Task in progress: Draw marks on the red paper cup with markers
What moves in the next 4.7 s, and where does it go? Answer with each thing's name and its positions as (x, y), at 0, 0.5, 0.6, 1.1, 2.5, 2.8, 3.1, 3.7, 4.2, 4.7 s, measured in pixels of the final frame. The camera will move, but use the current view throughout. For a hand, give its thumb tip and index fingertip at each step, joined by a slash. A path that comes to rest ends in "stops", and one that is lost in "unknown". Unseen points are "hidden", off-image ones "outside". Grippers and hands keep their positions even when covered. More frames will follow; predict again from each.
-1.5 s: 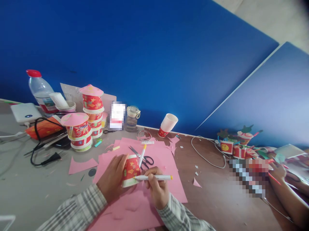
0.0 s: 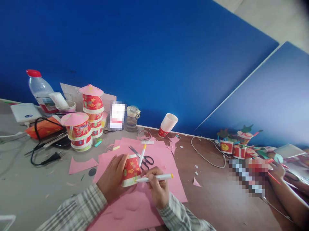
white marker with yellow end: (155, 178) (155, 176) (155, 176) (155, 177) (156, 174) (158, 180) (151, 182) (147, 182) (149, 189) (147, 190)
right hand: (150, 174)/(147, 178) (153, 172)/(149, 176) (153, 171)/(149, 176) (152, 172)/(148, 177) (155, 169)/(150, 172) (152, 174)/(146, 167) (142, 180)/(142, 167) (142, 180)/(140, 167) (141, 180)/(141, 172) (142, 181)/(141, 173)

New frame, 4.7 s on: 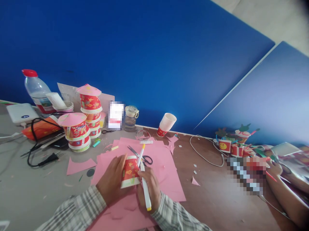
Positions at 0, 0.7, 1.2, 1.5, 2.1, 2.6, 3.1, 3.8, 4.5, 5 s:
white marker with yellow end: (145, 189) (143, 191) (144, 186) (146, 188) (147, 181) (149, 174) (148, 177) (157, 174) (154, 173) (154, 174)
left hand: (134, 186)/(126, 156) (134, 192)/(126, 157) (136, 186)/(128, 154) (135, 195)/(128, 156) (134, 196)/(126, 156) (135, 187)/(123, 153) (135, 187)/(124, 154) (134, 183)/(126, 154) stops
right hand: (140, 181)/(139, 173) (138, 184)/(136, 175) (140, 180)/(138, 170) (143, 180)/(139, 172) (143, 178)/(140, 168) (144, 173)/(144, 163) (144, 173)/(141, 165) (156, 174)/(147, 166) (153, 172)/(146, 169) (152, 172)/(144, 170)

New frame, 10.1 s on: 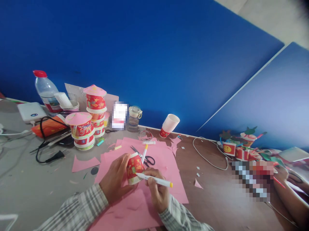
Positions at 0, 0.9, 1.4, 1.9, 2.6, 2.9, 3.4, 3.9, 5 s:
white marker with yellow end: (154, 180) (156, 177) (157, 176) (157, 178) (153, 183) (154, 183) (158, 177) (162, 172) (161, 152)
right hand: (150, 178)/(144, 176) (153, 174)/(146, 172) (155, 173)/(148, 171) (154, 176)/(147, 175) (149, 180)/(142, 177) (148, 180)/(142, 179) (157, 175)/(149, 171) (157, 168)/(154, 160) (154, 158)/(154, 152)

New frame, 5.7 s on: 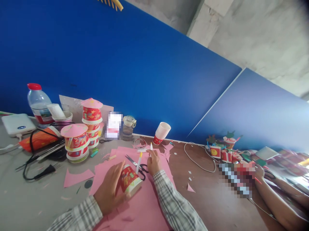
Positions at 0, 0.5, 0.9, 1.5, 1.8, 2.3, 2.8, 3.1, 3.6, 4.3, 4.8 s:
white marker with yellow end: (151, 149) (142, 153) (143, 154) (145, 153) (146, 153) (146, 152) (151, 156) (153, 155) (144, 152) (141, 161) (133, 162)
pale yellow marker cap: (113, 157) (113, 157) (113, 157) (113, 157) (113, 157) (113, 157) (113, 157) (113, 157) (113, 156) (114, 153) (118, 154)
white marker with orange-yellow cap: (139, 162) (140, 158) (139, 154) (143, 151) stops
left hand: (130, 195)/(123, 163) (124, 185)/(120, 162) (124, 185)/(120, 162) (124, 186)/(120, 162) (125, 189)/(122, 164) (129, 198)/(122, 166) (129, 197)/(124, 166) (130, 200)/(126, 168) (118, 164)/(117, 154) (113, 153)/(113, 149) (118, 155)/(116, 151)
right hand: (151, 158)/(146, 151) (137, 163)/(136, 157) (140, 167)/(137, 158) (146, 166)/(140, 158) (145, 165)/(140, 156) (144, 165)/(139, 156) (147, 161)/(146, 152) (148, 160)/(148, 150) (140, 165)/(138, 154) (141, 165)/(142, 152) (136, 166)/(133, 159)

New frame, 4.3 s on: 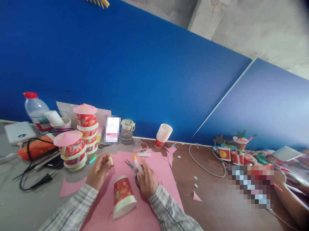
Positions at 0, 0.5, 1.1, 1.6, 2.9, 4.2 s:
white marker with yellow end: (140, 168) (132, 170) (129, 169) (129, 168) (143, 157) (138, 163)
pale yellow marker cap: (111, 160) (115, 161) (119, 164) hidden (137, 151) (133, 157)
white marker with orange-yellow cap: (136, 161) (136, 161) (136, 161) (136, 161) (136, 161) (131, 169)
left hand: (109, 160)/(110, 155) (114, 163)/(114, 158) (117, 165)/(117, 160) unknown
right hand: (140, 173)/(141, 159) (134, 173)/(131, 166) (134, 173)/(131, 167) (135, 173)/(131, 167) (147, 164)/(145, 156) (146, 163)/(145, 164)

